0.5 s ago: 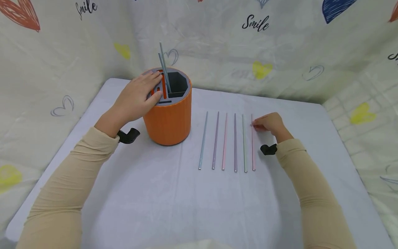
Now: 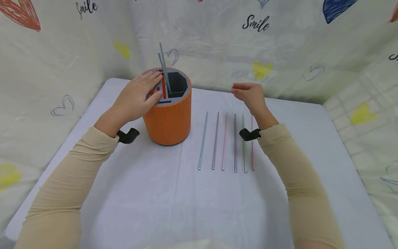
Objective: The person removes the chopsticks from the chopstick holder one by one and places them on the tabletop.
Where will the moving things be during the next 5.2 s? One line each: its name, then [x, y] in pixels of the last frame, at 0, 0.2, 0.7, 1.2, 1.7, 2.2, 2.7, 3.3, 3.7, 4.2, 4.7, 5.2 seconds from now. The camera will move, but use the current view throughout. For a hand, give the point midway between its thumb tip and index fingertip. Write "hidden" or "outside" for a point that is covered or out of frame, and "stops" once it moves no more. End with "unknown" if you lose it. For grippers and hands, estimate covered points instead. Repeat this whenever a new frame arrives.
pale green chopstick: [165, 68] [165, 68] [165, 68] [165, 68] [165, 69] [170, 53] [199, 36] [243, 70] [260, 107] [267, 131] [263, 140] [262, 142]
right hand: [238, 87] [220, 80] [189, 66] [175, 59] [168, 61] [173, 38] outside [262, 38] [267, 83] [273, 110] [268, 120] [267, 123]

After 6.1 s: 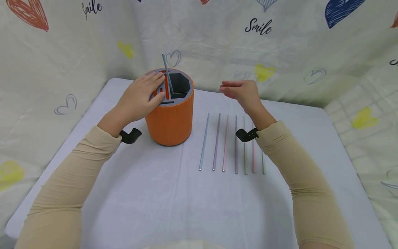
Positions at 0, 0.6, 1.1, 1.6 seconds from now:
light blue chopstick: [168, 73] [168, 73] [168, 75] [177, 60]
right hand: [227, 84] [189, 72] [172, 75] [179, 56]

